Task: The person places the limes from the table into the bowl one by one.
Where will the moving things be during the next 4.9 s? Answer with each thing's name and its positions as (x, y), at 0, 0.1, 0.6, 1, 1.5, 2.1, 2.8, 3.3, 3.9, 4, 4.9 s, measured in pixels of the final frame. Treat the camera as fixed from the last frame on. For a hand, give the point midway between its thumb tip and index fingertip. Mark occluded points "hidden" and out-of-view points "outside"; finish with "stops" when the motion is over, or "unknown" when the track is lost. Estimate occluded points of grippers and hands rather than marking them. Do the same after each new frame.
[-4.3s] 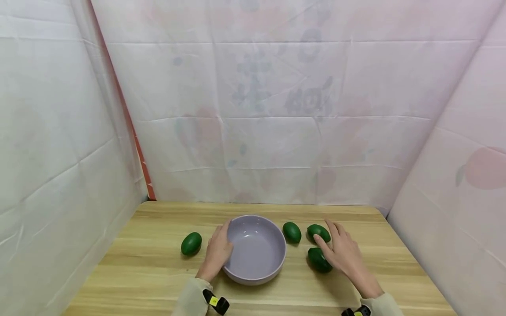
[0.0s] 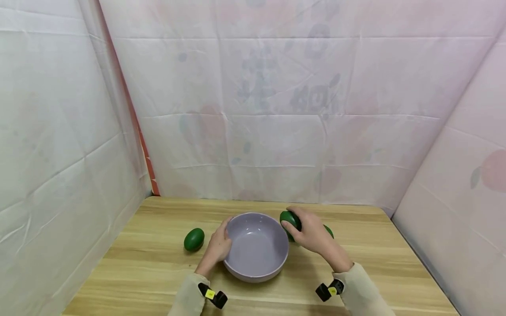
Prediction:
green lime: (290, 221) (287, 223) (272, 232) (264, 239) (254, 252) (251, 257) (251, 259) stops
right hand: (292, 219) (289, 221) (273, 230) (264, 238) (255, 251) (252, 257) (250, 261) (250, 261) (251, 261) (252, 260) (251, 251)

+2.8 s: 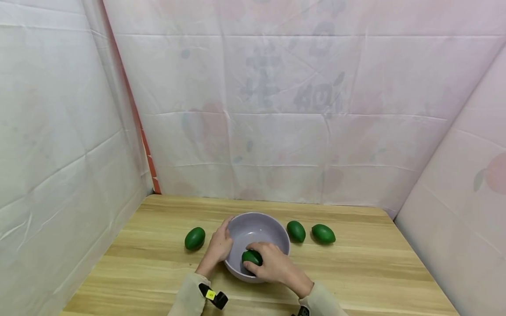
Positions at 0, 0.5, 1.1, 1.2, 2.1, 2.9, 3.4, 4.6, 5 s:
right hand: (252, 261) (251, 261) (252, 261) (253, 260) (252, 251) (271, 222) (286, 210) (298, 215) (296, 220)

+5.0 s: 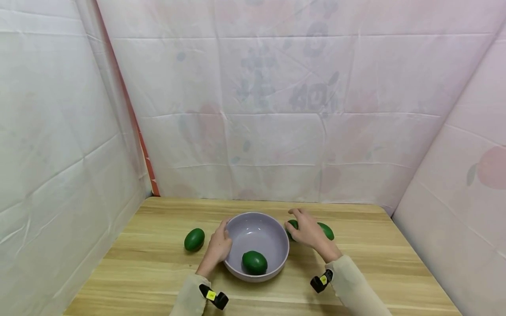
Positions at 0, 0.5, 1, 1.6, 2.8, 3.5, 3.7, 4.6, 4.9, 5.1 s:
green lime: (293, 229) (292, 228) (292, 228) (291, 227) (297, 214) (292, 213) (288, 214) (275, 228) (272, 233) (271, 236)
right hand: (295, 220) (295, 225) (295, 228) (295, 228) (301, 213) (294, 210) (290, 211) (276, 227) (273, 232) (272, 236)

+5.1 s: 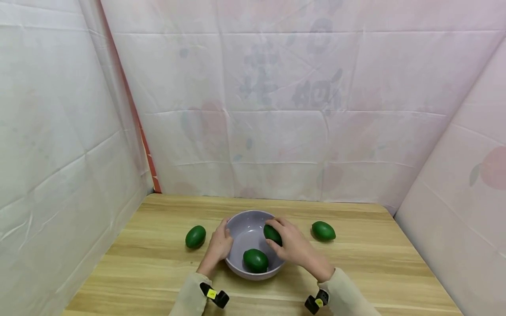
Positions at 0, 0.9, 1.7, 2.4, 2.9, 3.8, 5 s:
green lime: (273, 234) (271, 242) (271, 245) (266, 246) stops
right hand: (273, 234) (272, 242) (274, 247) (274, 248) (275, 246) (292, 220) (325, 217)

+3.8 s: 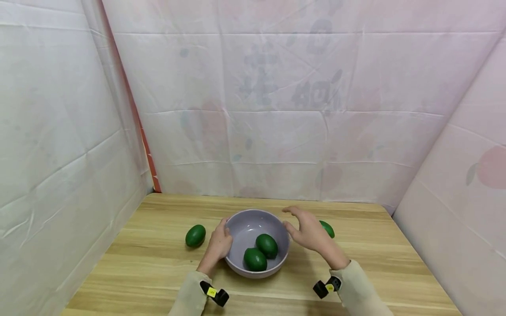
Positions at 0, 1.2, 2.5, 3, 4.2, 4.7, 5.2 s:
green lime: (325, 229) (325, 229) (318, 229) (318, 228) (302, 212) (294, 210) (284, 214)
right hand: (291, 219) (324, 216) (322, 229) (323, 228) (305, 211) (297, 210) (287, 214)

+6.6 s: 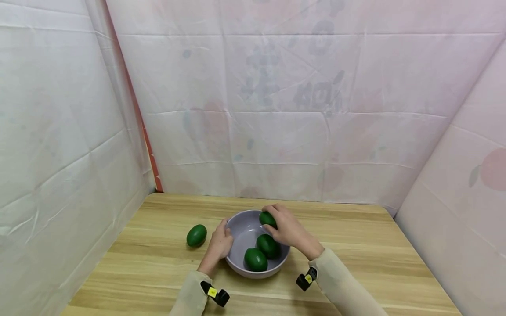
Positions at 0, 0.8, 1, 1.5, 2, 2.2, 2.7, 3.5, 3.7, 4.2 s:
green lime: (268, 220) (266, 224) (265, 225) (255, 232) stops
right hand: (270, 221) (268, 226) (268, 226) (268, 229) (266, 228) (266, 228) (269, 225) (282, 228) (285, 229) (289, 230)

